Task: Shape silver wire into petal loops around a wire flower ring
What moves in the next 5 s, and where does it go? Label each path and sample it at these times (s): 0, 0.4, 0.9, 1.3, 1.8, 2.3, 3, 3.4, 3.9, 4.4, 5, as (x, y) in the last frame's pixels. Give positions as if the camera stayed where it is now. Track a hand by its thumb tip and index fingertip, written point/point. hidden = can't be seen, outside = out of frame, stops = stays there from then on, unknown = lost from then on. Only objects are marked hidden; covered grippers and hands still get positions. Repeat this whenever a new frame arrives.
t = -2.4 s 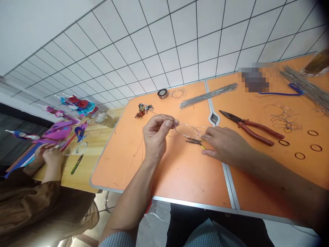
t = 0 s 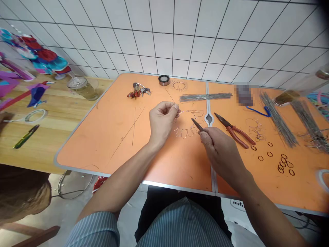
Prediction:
silver wire flower ring: (188, 123) (188, 124) (184, 125) (184, 125) (185, 125) (185, 126) (187, 128) (185, 123) (194, 142) (191, 141) (191, 141)
yellow-handled pliers: (202, 130) (193, 125) (189, 124) (188, 124) (188, 124) (189, 124) (191, 125) (192, 126) (198, 103) (193, 103) (193, 103)
left hand: (179, 104)/(178, 109) (180, 105)/(179, 109) (180, 104)/(179, 109) (179, 105)/(179, 110) (180, 106)/(180, 111) (181, 106)/(181, 111) (182, 106)/(181, 111) (179, 103)/(177, 107) (198, 122)/(195, 126) stops
right hand: (203, 132)/(199, 138) (195, 127)/(195, 138) (193, 125)/(192, 135) (192, 126)/(191, 134) (193, 125)/(193, 136) (195, 125)/(193, 137) (195, 126)/(195, 137) (195, 129)/(196, 140) (191, 107)/(196, 112) (190, 108)/(195, 114) (185, 105)/(194, 112)

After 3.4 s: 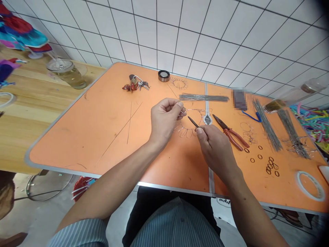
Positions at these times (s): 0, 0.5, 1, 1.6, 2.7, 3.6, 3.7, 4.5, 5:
silver wire flower ring: (189, 123) (197, 144) (195, 143) (195, 142) (195, 140) (189, 144) (190, 144) (189, 140) (191, 140)
yellow-handled pliers: (197, 127) (209, 103) (205, 103) (205, 102) (205, 103) (238, 82) (240, 81) (245, 81) (239, 86)
left hand: (185, 102)/(183, 107) (203, 124)/(199, 127) (201, 121)/(198, 125) (201, 123)/(198, 126) (202, 115)/(191, 121) (195, 126)/(193, 129) (195, 125)/(193, 129) (200, 113)/(200, 117) (201, 116)/(197, 120)
right hand: (198, 130)/(198, 141) (197, 107)/(201, 114) (196, 108)/(201, 115) (192, 104)/(201, 114) (195, 108)/(199, 110) (223, 86)/(224, 89) (225, 86)/(226, 90) (223, 85)/(226, 89) (217, 89)/(220, 93)

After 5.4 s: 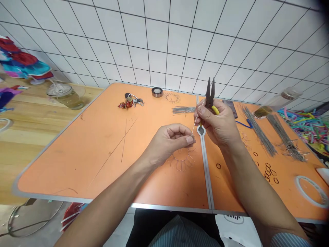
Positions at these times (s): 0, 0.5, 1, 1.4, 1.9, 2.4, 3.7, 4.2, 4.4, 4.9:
yellow-handled pliers: (210, 103) (205, 105) (203, 107) (199, 112) (194, 131) (190, 132) stops
left hand: (197, 138)/(192, 139) (197, 140)/(193, 140) (194, 135)/(193, 141) (190, 130)/(183, 131) (177, 118)/(170, 120) (179, 120)/(171, 122) stops
right hand: (196, 107)/(200, 109) (194, 108)/(197, 109) (192, 114)/(195, 113) (191, 112)/(188, 117) (192, 132)/(192, 142) (190, 134)/(189, 137) (191, 134)/(192, 138) (191, 134)/(192, 139) (191, 134)/(191, 139) (190, 135)/(193, 142)

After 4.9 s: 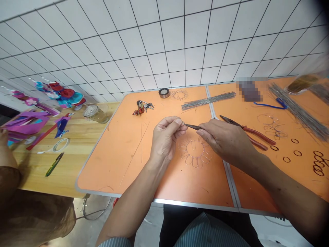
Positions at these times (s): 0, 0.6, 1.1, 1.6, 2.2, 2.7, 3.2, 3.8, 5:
yellow-handled pliers: (200, 128) (200, 128) (200, 129) (202, 129) (201, 131) (201, 132) (201, 132) (202, 132) (207, 126)
left hand: (185, 119)/(179, 121) (183, 118)/(180, 121) (185, 120)/(182, 122) (184, 118)/(178, 121) (187, 118)/(179, 121) (187, 120)/(181, 122) (188, 121)/(182, 123) (190, 122)/(184, 123) (200, 129)/(193, 131)
right hand: (199, 130)/(205, 137) (199, 130)/(206, 140) (199, 130)/(211, 143) (200, 127)/(207, 141) (199, 129)/(197, 141) (199, 130)/(197, 141) (200, 131)/(200, 142) (199, 131)/(207, 144) (196, 136)/(200, 135)

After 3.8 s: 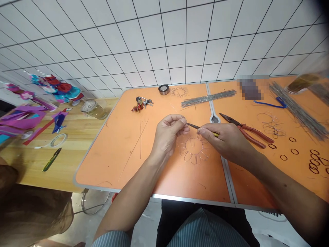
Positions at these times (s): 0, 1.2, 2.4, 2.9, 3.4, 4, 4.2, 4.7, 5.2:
yellow-handled pliers: (202, 129) (207, 123) (207, 122) (206, 123) stops
left hand: (190, 118)/(183, 120) (200, 126)/(192, 128) (193, 122)/(192, 119) (191, 122)/(192, 118) (190, 124)/(193, 119) (191, 120)/(191, 119) (190, 120)/(191, 118) (190, 120)/(191, 119) (187, 122)/(194, 121)
right hand: (199, 128)/(206, 141) (195, 132)/(200, 132) (207, 119)/(206, 133) (206, 123)/(206, 133) (206, 123)/(206, 132) (205, 124)/(206, 133) stops

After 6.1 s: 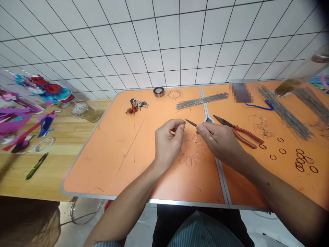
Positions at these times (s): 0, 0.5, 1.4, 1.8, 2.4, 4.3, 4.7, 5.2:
silver wire flower ring: (190, 148) (189, 149) (189, 149) (189, 148) (187, 149) (198, 148) (193, 146) (196, 145)
yellow-handled pliers: (198, 127) (197, 126) (197, 127) (197, 127) (196, 129) (209, 135) (206, 130) (206, 127)
left hand: (183, 125)/(186, 127) (186, 123)/(184, 125) (183, 125)/(185, 125) (184, 125)/(185, 124) (183, 120)/(179, 123) unknown
right hand: (197, 126)/(206, 140) (196, 126)/(200, 137) (197, 125)/(200, 138) (195, 127)/(202, 138) (186, 139)/(190, 136) (204, 139)/(210, 142) (200, 135)/(206, 139) (200, 133)/(203, 136)

